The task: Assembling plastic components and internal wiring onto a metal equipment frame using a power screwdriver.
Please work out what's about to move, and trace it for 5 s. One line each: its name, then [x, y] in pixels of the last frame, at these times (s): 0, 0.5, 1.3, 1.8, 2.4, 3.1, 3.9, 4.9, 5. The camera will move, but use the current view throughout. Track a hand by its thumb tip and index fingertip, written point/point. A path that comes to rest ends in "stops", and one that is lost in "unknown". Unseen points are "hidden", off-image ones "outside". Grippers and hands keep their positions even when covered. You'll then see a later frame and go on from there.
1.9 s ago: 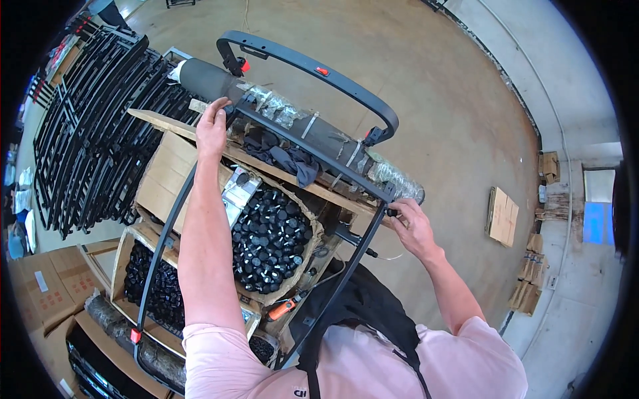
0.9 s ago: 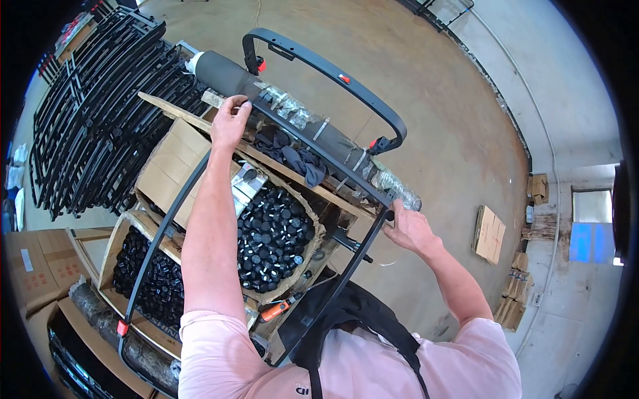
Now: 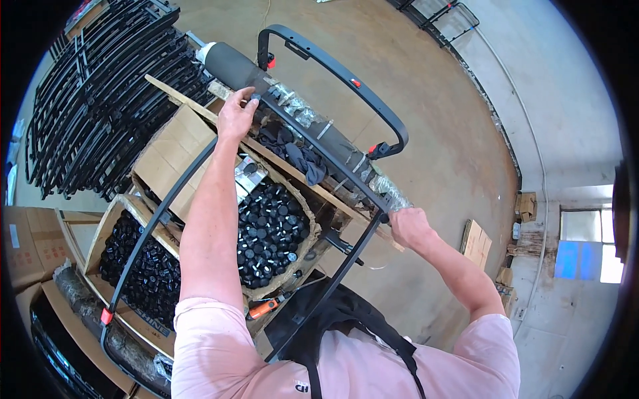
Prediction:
left hand: [256, 101]/[254, 91] [252, 99]/[258, 91] [240, 94]/[216, 82] [199, 98]/[177, 94] [265, 107]/[254, 103] [147, 377]/[146, 373] outside outside outside
right hand: [393, 225]/[398, 220] [394, 223]/[395, 220] [380, 218]/[393, 217] [378, 222]/[390, 221] [379, 216]/[391, 215] [380, 200]/[387, 194] [360, 257]/[371, 245] outside outside

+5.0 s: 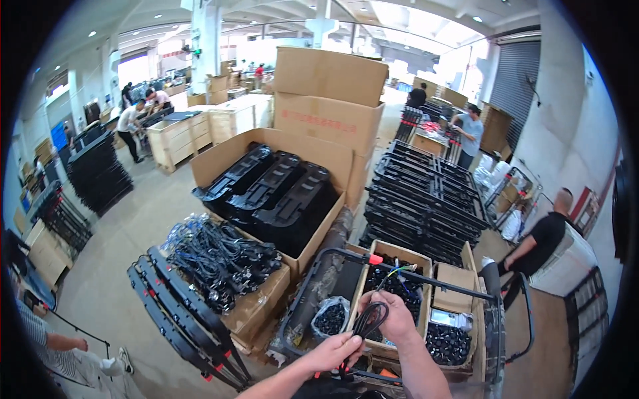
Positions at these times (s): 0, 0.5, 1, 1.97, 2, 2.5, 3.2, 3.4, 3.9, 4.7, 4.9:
black power cord: [367, 321] [400, 346] [429, 383] outside outside [307, 388] [300, 380] [300, 380] [294, 377] stops
left hand: [359, 338]/[360, 351] [383, 362]/[377, 376] [372, 374]/[376, 355] [351, 393]/[355, 389] [349, 395]/[352, 390] [302, 371]/[305, 372] [302, 360]/[304, 364] [300, 359]/[305, 362] [298, 358]/[298, 363] [294, 359]/[293, 364] [292, 359]/[295, 363]
right hand: [378, 294]/[363, 301] [458, 285]/[452, 290] [465, 327]/[458, 347] outside outside [313, 378]/[309, 389] [308, 371]/[302, 379] [309, 371]/[302, 378] [301, 368]/[294, 377] [298, 374]/[292, 379] [297, 374]/[290, 379]

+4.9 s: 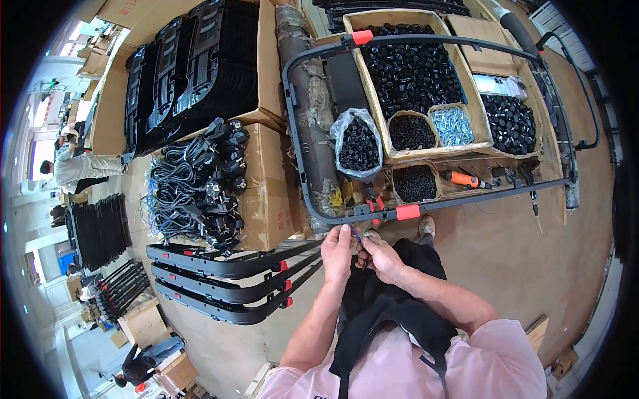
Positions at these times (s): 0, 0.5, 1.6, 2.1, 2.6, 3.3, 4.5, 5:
black power cord: [359, 247] [355, 247] [351, 246] [352, 235] [358, 223] [351, 226] [342, 201] [337, 197]
left hand: [347, 226]/[353, 228] [346, 225]/[349, 230] [355, 263]/[346, 253] [357, 251]/[362, 250] [359, 245]/[367, 244] [355, 241]/[350, 241] [353, 222]/[363, 228] [350, 222]/[359, 223]
right hand: [363, 238]/[360, 249] [358, 240]/[355, 250] [359, 226]/[354, 236] [356, 202]/[366, 196] [347, 193]/[354, 197] [341, 148]/[339, 152] [310, 135]/[310, 137] [320, 167]/[327, 171]

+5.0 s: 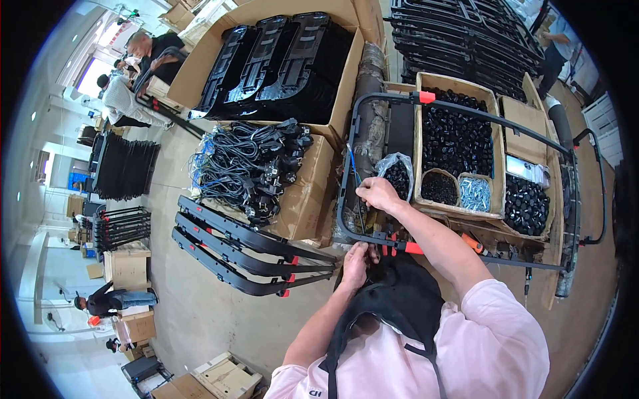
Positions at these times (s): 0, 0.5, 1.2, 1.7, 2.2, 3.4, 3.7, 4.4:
black power cord: [362, 219] [366, 225] [369, 226] [367, 227] [364, 229] [366, 245] [364, 244] [357, 246]
small black cord clip: hidden hidden [393, 182] [399, 185] [401, 237] [366, 247] [356, 247] [357, 249]
right hand: [358, 190]/[361, 196] [398, 172]/[399, 170] [395, 186]/[395, 182] [402, 182]/[400, 181] [407, 234]/[403, 233] [371, 250]/[370, 245] [365, 249]/[363, 245] [363, 250]/[362, 243]

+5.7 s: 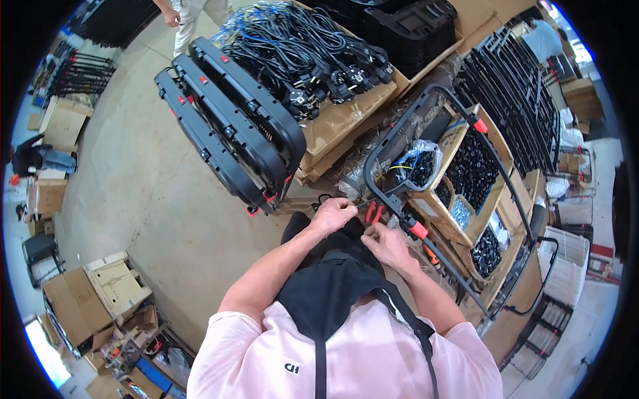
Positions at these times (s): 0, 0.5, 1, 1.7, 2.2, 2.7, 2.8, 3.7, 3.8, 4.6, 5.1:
red-handled pliers: [373, 212] [374, 207] [360, 241] [361, 240] [362, 241] [364, 226] [363, 224] [364, 221] [367, 220] [378, 239] [373, 208]
left hand: [354, 209]/[351, 214] [354, 215]/[354, 221] [356, 215]/[357, 221] [355, 212]/[357, 215] [360, 197]/[360, 206] [390, 184]/[376, 175] [391, 183]/[378, 174] [394, 180]/[380, 175] [395, 180]/[381, 175] [396, 179]/[381, 175] [388, 181]/[377, 178]
right hand: [364, 238]/[372, 232] [366, 212]/[373, 211] [353, 254]/[364, 242] [352, 257]/[374, 234] [345, 252]/[374, 229] [348, 235]/[376, 215] [348, 232]/[376, 212] [344, 227]/[373, 211] [344, 225]/[374, 211] [360, 239]/[361, 239] [357, 211]/[358, 212]

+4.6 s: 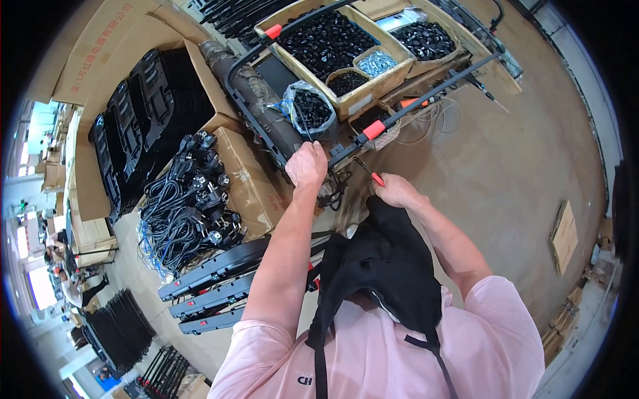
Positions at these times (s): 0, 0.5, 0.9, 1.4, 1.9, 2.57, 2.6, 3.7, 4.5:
red-handled pliers: [373, 175] [349, 160] stops
black vented plastic cover: [172, 95] [172, 95] [172, 95] [133, 95] [248, 110] [277, 120] [278, 120] [261, 146] [261, 146]
left hand: [314, 142]/[310, 155] [316, 151]/[311, 162] [192, 121]/[178, 116] [149, 125]/[145, 131] [267, 165]/[268, 163] [312, 177]/[287, 176] [311, 177]/[287, 176] [379, 131]/[377, 128] [378, 131]/[372, 127]
right hand: [373, 189]/[375, 185] [351, 174]/[353, 173] [366, 177]/[365, 176] [387, 148]/[378, 149] [277, 101]/[274, 109] [292, 123]/[289, 125] [292, 124]/[290, 126] [413, 133]/[416, 141] [410, 96]/[412, 100]

